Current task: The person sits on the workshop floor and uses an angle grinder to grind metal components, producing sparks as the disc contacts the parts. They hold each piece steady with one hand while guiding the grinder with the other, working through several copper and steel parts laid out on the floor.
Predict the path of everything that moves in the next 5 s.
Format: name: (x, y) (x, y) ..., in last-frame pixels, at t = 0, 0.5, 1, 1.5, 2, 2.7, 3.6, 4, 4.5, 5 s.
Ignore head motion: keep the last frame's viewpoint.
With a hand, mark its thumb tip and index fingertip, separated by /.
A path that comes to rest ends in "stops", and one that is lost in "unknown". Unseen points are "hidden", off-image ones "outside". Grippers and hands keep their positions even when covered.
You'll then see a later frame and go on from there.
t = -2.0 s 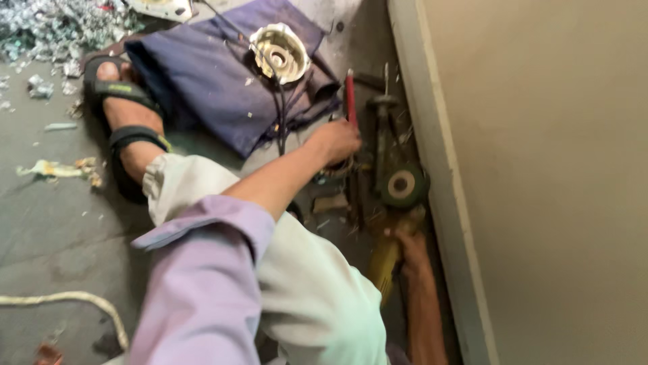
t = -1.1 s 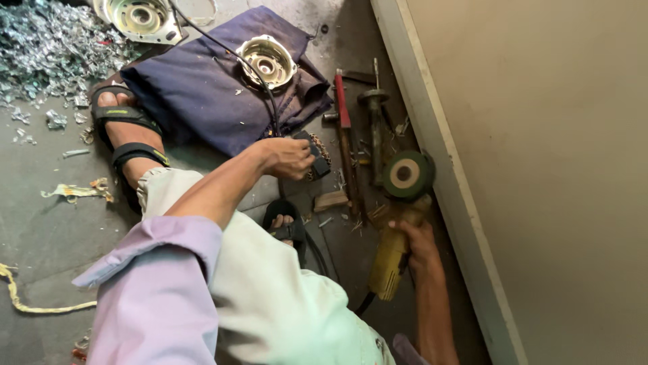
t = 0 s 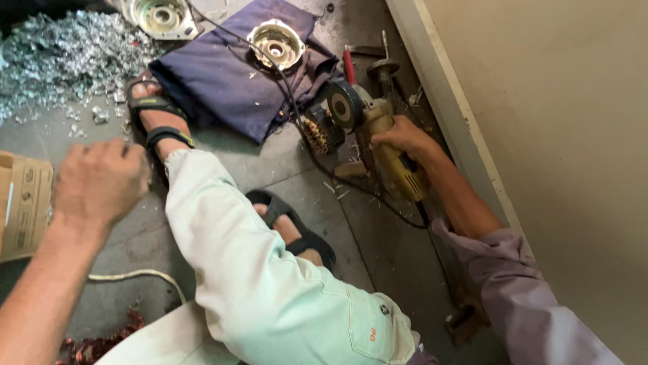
yellow angle grinder: (383, 140) (383, 129) (387, 128) (389, 126) (391, 128) (393, 138) (390, 148) (395, 161) stops
motor stator with copper windings: (319, 131) (319, 131) (319, 131) (319, 131) (319, 131) (319, 131) (319, 131) (337, 131) (341, 137) (342, 139)
left hand: (138, 165)/(134, 160) (133, 141)/(121, 147) (122, 144)/(109, 147) (117, 146)/(106, 149) (114, 148)/(107, 151) (107, 157)/(102, 155) (189, 141)/(185, 133) (338, 119)/(330, 123) (335, 134)/(340, 140) (337, 141)/(340, 147)
right hand: (373, 141)/(373, 133) (371, 135)/(372, 124) (372, 133)/(376, 122) (376, 134)/(379, 123) (376, 138)/(378, 125) (381, 145)/(383, 134) (380, 153)/(382, 150) (384, 162)/(387, 159) (385, 170)/(389, 160) (386, 171)/(391, 160)

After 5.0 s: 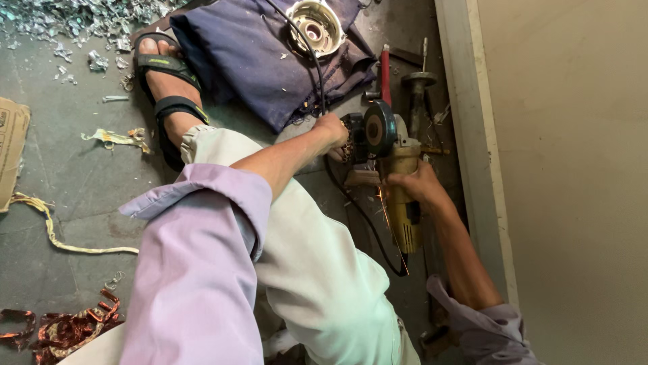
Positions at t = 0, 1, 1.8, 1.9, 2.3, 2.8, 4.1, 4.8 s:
yellow angle grinder: (402, 174) (400, 178) (402, 174) (402, 173) (400, 173) (401, 170) (402, 163) (414, 165)
left hand: (345, 138)/(346, 144) (348, 133)/(347, 138) (346, 132)/(344, 135) (344, 129)/(339, 133) (345, 127)/(338, 131) (345, 126)/(339, 129) (349, 125)/(345, 126) (356, 124)/(354, 127)
right hand: (389, 179)/(395, 168) (389, 181)/(395, 168) (390, 179)/(394, 170) (390, 178)/(394, 168) (388, 176)/(393, 167) (389, 175)/(393, 166) (389, 166)/(391, 157) (406, 165)/(406, 162)

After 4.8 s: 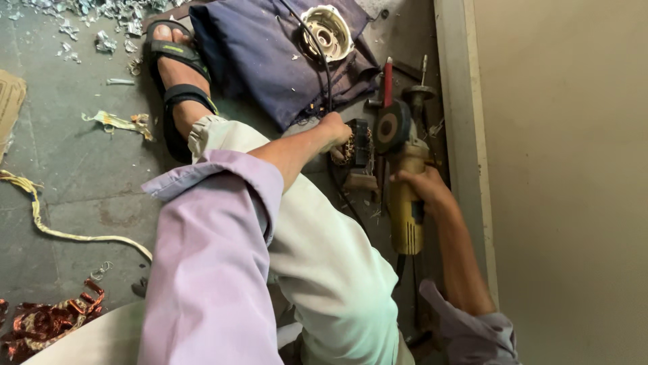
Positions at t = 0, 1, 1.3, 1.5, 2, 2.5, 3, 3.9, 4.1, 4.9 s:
yellow angle grinder: (406, 174) (403, 187) (400, 185) (401, 183) (399, 181) stops
motor stator with copper windings: (355, 143) (349, 126) (349, 126) (351, 126) stops
left hand: (352, 131)/(350, 134) (347, 121)/(338, 121) (348, 119)/(336, 116) (344, 123)/(338, 121) (343, 122)/(338, 118) (344, 121)/(339, 114) (347, 119)/(339, 114) (347, 119)/(340, 115) (346, 119)/(341, 118) (348, 123)/(344, 119)
right hand: (398, 174)/(398, 171) (394, 190)/(396, 179) (391, 187)/(392, 179) (392, 186)/(392, 179) (388, 186)/(392, 175) (387, 180)/(391, 170) (384, 181)/(388, 172) (383, 178)/(387, 169) (381, 177)/(385, 166) (386, 183)/(390, 170)

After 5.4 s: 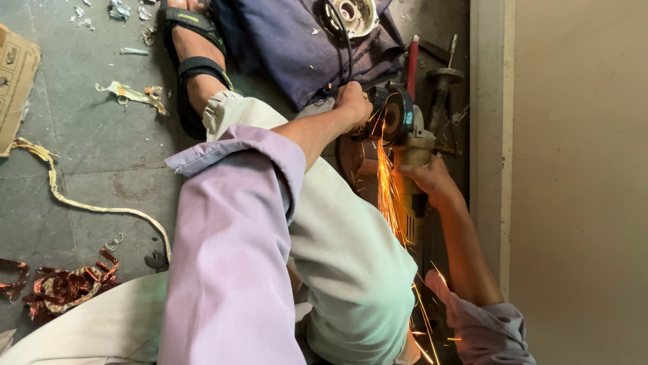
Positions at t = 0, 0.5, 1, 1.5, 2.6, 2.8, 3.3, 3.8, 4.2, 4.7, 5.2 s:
yellow angle grinder: (411, 164) (409, 168) (407, 169) (406, 171) (406, 175) (405, 176) (408, 185) (429, 195) (424, 197) (416, 175) (425, 179)
motor stator with copper windings: (372, 109) (371, 112) (370, 114) (369, 115) (371, 112) (368, 112) (370, 112) (376, 107) (364, 129) (357, 122) (371, 120)
left hand: (365, 107)/(361, 106) (363, 106)/(360, 98) (364, 107)/(359, 101) (362, 105)/(359, 101) (364, 103)/(358, 97) (365, 105)/(358, 100) (368, 102)/(356, 97) (373, 108)/(366, 101) (364, 109)/(357, 114) (346, 105)/(348, 115) (365, 108)/(356, 106)
right hand: (398, 170)/(403, 157) (397, 173)/(402, 162) (396, 174)/(402, 162) (394, 175)/(401, 164) (394, 182)/(400, 170) (393, 181)/(396, 172) (400, 186)/(404, 175) (419, 201)/(424, 187) (417, 202)/(420, 187) (406, 179)/(412, 165) (420, 184)/(423, 172)

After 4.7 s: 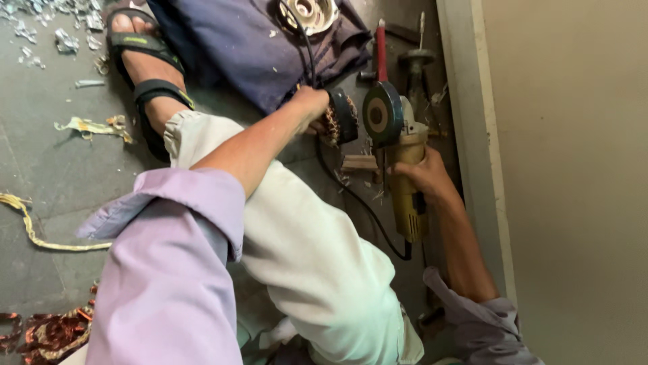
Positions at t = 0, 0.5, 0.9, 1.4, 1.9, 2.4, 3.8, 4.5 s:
yellow angle grinder: (405, 162) (415, 165) (438, 177) (457, 195) (445, 194) (398, 158) (401, 145) (399, 146)
motor stator with copper windings: (338, 117) (353, 113) (369, 117) (362, 119) (351, 114) (330, 119) (343, 119) (344, 119)
left hand: (325, 100)/(329, 111) (345, 101)/(336, 100) (343, 82)/(337, 69) (392, 131)/(393, 129) (352, 115)/(350, 114) (323, 123)/(316, 120) (341, 119)/(337, 121) (341, 115)/(330, 109)
right hand: (396, 167)/(399, 152) (410, 169)/(412, 158) (434, 180)/(439, 165) (450, 199)/(457, 186) (437, 196)/(442, 182) (388, 161)/(390, 151) (388, 152)/(392, 134) (387, 153)/(392, 139)

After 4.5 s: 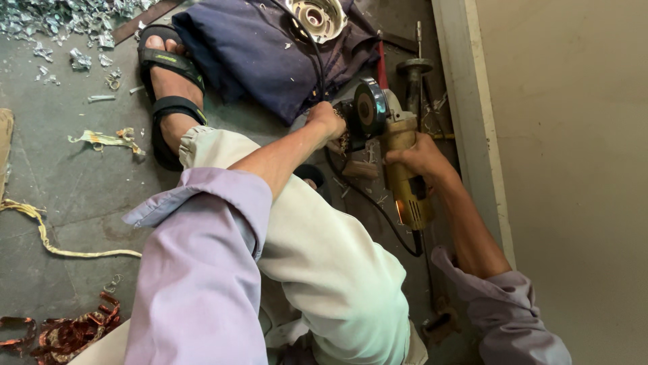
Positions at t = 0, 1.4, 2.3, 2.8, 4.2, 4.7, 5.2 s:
yellow angle grinder: (401, 152) (398, 146) (401, 150) (401, 153) (402, 164) (401, 167) (400, 173)
right hand: (389, 159)/(394, 145) (388, 150)/(397, 143) (388, 156)/(396, 150) (388, 160)/(398, 151) (389, 169)/(395, 158) (389, 173)/(399, 171) (388, 178)/(392, 169)

